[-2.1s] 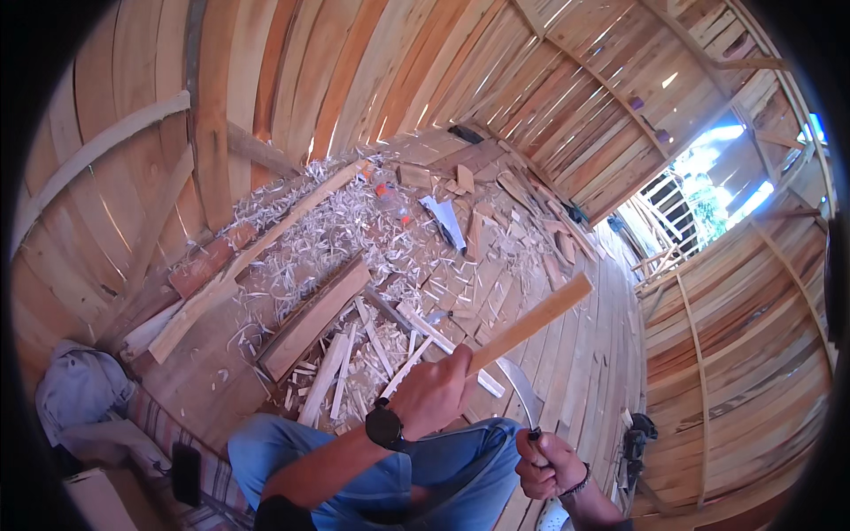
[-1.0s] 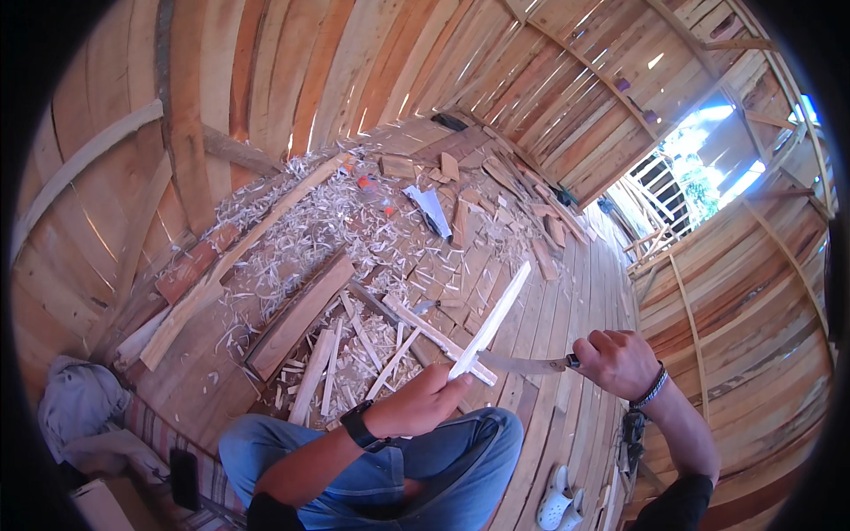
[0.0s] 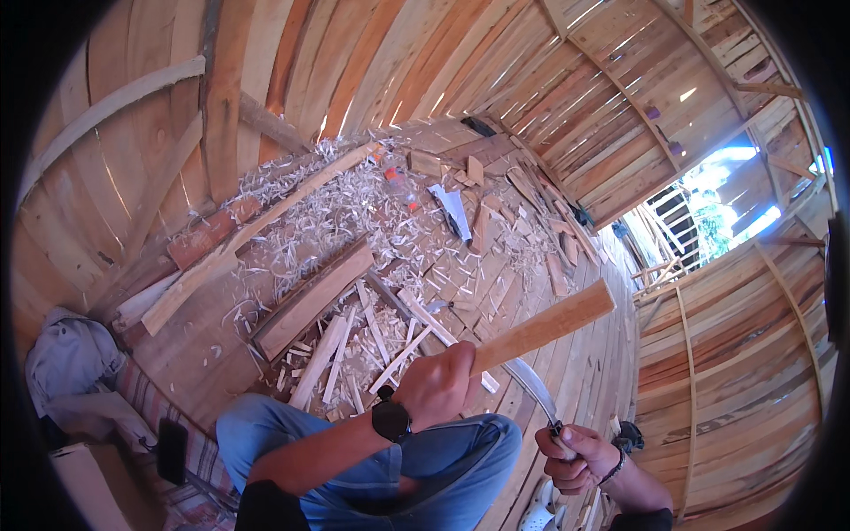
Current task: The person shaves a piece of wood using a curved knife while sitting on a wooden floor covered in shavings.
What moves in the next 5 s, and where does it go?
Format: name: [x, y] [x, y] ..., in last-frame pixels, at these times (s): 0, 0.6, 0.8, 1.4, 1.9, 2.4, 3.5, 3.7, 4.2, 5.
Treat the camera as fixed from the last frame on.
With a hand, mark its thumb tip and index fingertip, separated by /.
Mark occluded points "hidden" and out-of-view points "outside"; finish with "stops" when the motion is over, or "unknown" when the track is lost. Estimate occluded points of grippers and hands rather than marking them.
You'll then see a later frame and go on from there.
flat pale wooden strip: [529, 336] [497, 311] [505, 323] [510, 308] [511, 310] [546, 340] [544, 328] [546, 331] [551, 336] [500, 301]
curved knife with wooden handle: [543, 398] [549, 364] [550, 370] [542, 385] [539, 378] [565, 385] [564, 393] [568, 381] [580, 378] [571, 382]
left hand: [476, 369]/[466, 356] [483, 366]/[480, 369] [491, 376]/[484, 387] [485, 374]/[474, 374] [478, 368]/[466, 357] [499, 407]/[486, 396] [497, 397]/[481, 384] [496, 399]/[484, 385] [501, 403]/[490, 390] [477, 358]/[464, 381]
right hand: [568, 424]/[566, 455] [556, 396]/[572, 386] [573, 382]/[589, 372] [533, 430]/[536, 431] [542, 422]/[545, 438] [560, 384]/[575, 373] [536, 429]/[547, 429] [554, 394]/[567, 390] [577, 367]/[591, 364] [573, 403]/[597, 392]

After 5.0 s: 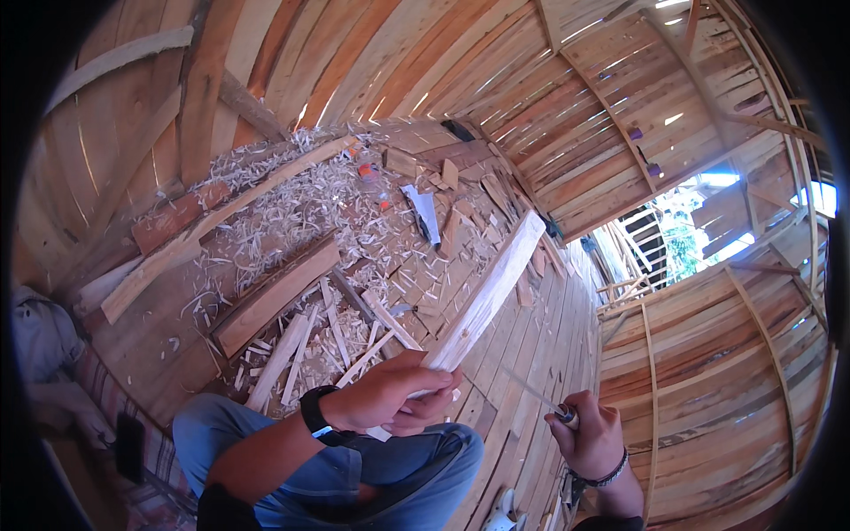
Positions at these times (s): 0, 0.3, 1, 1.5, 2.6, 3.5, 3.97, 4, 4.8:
flat pale wooden strip: [475, 315] [483, 319] [486, 334] [495, 338] [513, 359] [514, 363] [524, 371] [525, 372] [489, 339]
curved knife with wooden handle: [542, 400] [542, 400] [530, 402] [521, 401] [512, 415] [506, 417] [507, 425] [507, 428] [510, 410]
left hand: [448, 374]/[434, 396] [452, 378]/[441, 401] [454, 388]/[441, 405] [457, 398]/[448, 392] [456, 409]/[441, 400] [454, 408]/[441, 403] [455, 406]/[443, 399] [455, 406]/[444, 399] [465, 391]/[456, 393]
right hand: [543, 420]/[568, 410] [547, 423]/[570, 413] [573, 413]/[590, 405] [521, 426]/[540, 419] [490, 446]/[491, 454] [496, 444]/[488, 454] [511, 450]/[500, 469] [513, 451]/[502, 471] [509, 446]/[527, 437]

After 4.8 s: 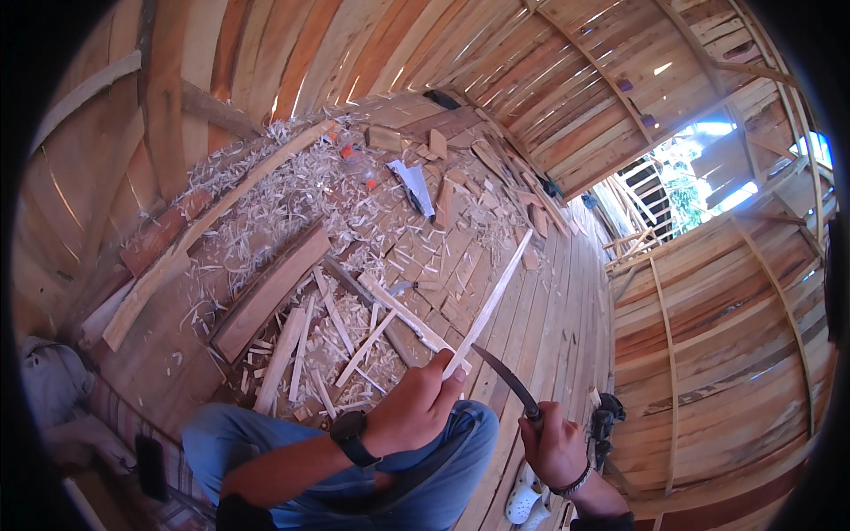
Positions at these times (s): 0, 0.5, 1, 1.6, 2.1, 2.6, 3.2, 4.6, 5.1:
flat pale wooden strip: [483, 313] [477, 309] [370, 222] [345, 230] [352, 236] [361, 249] [388, 281] [379, 247] [441, 310]
curved knife with wooden handle: [517, 386] [529, 369] [525, 320] [409, 300] [401, 305] [407, 310] [438, 319] [422, 333] [477, 378]
left hand: [462, 373]/[455, 375] [452, 363]/[446, 385] [355, 274]/[370, 292] [338, 279]/[332, 278] [343, 289]/[333, 287] [350, 295]/[346, 287] [364, 317]/[369, 323] [363, 291]/[353, 275] [406, 335]/[406, 317]
right hand: [518, 425]/[536, 414] [546, 408]/[567, 391] [521, 360]/[530, 358] [427, 334]/[430, 325] [419, 338]/[427, 323] [426, 341]/[436, 321] [471, 333]/[476, 314] [434, 383]/[415, 395] [500, 413]/[489, 445]

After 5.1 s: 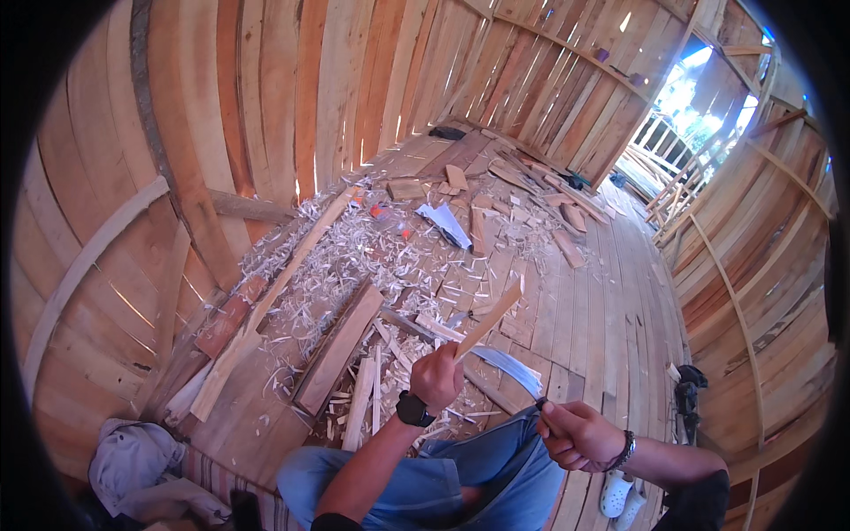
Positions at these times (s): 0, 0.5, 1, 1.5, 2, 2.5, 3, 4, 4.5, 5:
flat pale wooden strip: [483, 328] [488, 307] [491, 305] [444, 282] [467, 308] [453, 314] [442, 314] [388, 303] [376, 295] [381, 296]
curved knife with wooden handle: [522, 377] [551, 368] [550, 348] [545, 305] [510, 273] [494, 281] [482, 283] [460, 303] [438, 331] [438, 338]
left hand: [460, 356]/[455, 341] [486, 363]/[476, 359] [487, 364]/[488, 362] [446, 342]/[455, 343] [464, 366]/[463, 352] [458, 364]/[450, 351] [446, 367]/[438, 350] [395, 339]/[403, 338] [381, 330]/[394, 330] [386, 333]/[389, 334]
right hand: [549, 404]/[544, 435] [573, 393]/[596, 388] [605, 343]/[622, 338] [533, 365]/[547, 364] [468, 346]/[488, 333] [461, 335]/[475, 330] [456, 338]/[469, 329] [479, 328]/[483, 326] [465, 353]/[470, 346] [463, 357]/[471, 352]

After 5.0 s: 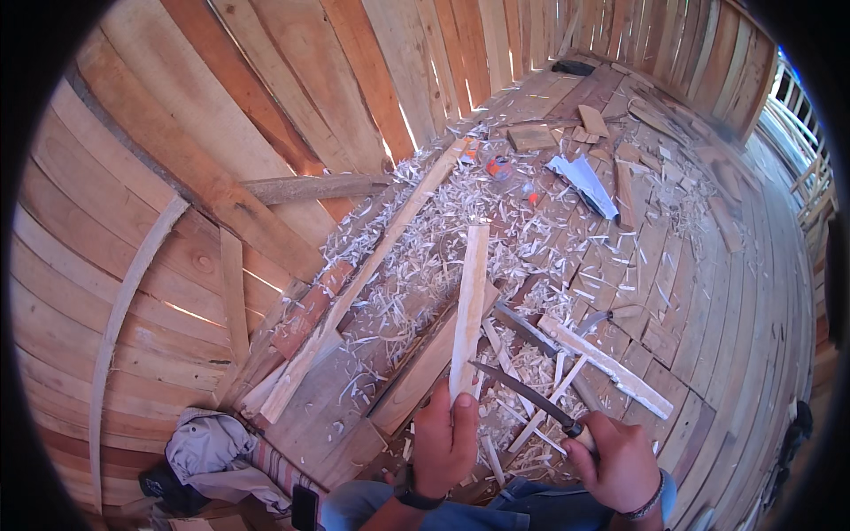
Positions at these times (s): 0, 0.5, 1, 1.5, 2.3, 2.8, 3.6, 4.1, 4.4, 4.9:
flat pale wooden strip: [467, 329] [478, 336] [480, 333] [465, 327] [419, 324] [418, 325] [453, 331] [523, 363] [552, 375] [539, 374]
curved knife with wooden handle: [542, 404] [546, 380] [555, 374] [548, 385] [497, 394] [493, 406] [562, 423] [631, 326] [615, 338] [590, 328]
left hand: [463, 393]/[473, 386] [461, 395]/[476, 398] [466, 396]/[485, 401] [460, 391]/[478, 389] [439, 387]/[446, 376] [435, 384]/[447, 372] [448, 387]/[472, 384] [505, 426]/[531, 423] [526, 436]/[542, 433] [519, 430]/[531, 433]
right hand: [568, 443]/[584, 432] [574, 417]/[584, 434] [586, 418]/[594, 428] [576, 433]/[588, 433] [524, 448]/[520, 467] [504, 459]/[522, 439] [599, 428]/[615, 406] [549, 424]/[580, 403] [542, 427]/[571, 409] [537, 406]/[559, 403]

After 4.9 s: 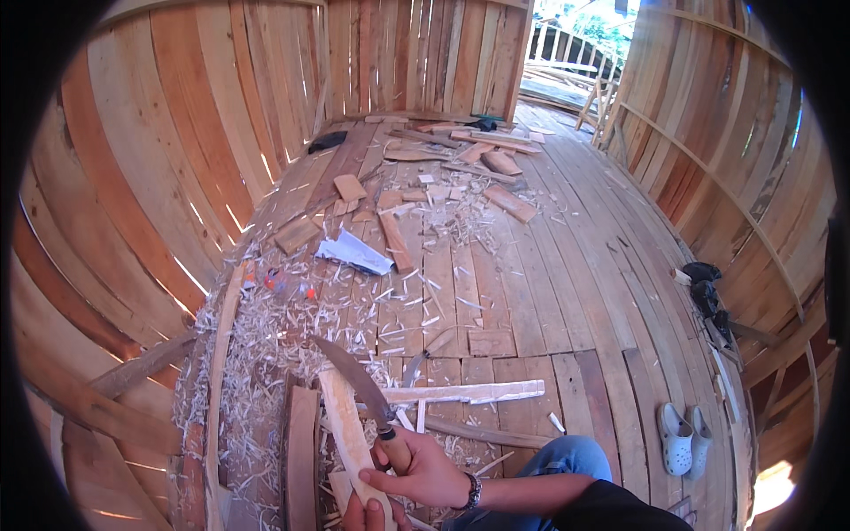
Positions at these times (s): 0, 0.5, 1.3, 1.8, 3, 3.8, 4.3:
flat pale wooden strip: [353, 451] [345, 448] [445, 403] [408, 434] [358, 474] stops
curved knife with wooden handle: [371, 396] [359, 404] [517, 320] [448, 344] [366, 420] stops
left hand: [369, 500]/[388, 495] [363, 495]/[382, 494] [333, 493]/[315, 478] [350, 492]/[350, 480] [381, 504]/[371, 493] [365, 504]/[363, 494] [376, 502]/[370, 496]
right hand: [365, 477]/[386, 465] [368, 482]/[382, 468] [438, 458]/[477, 423] [414, 458]/[438, 439] [376, 489]/[390, 468] stops

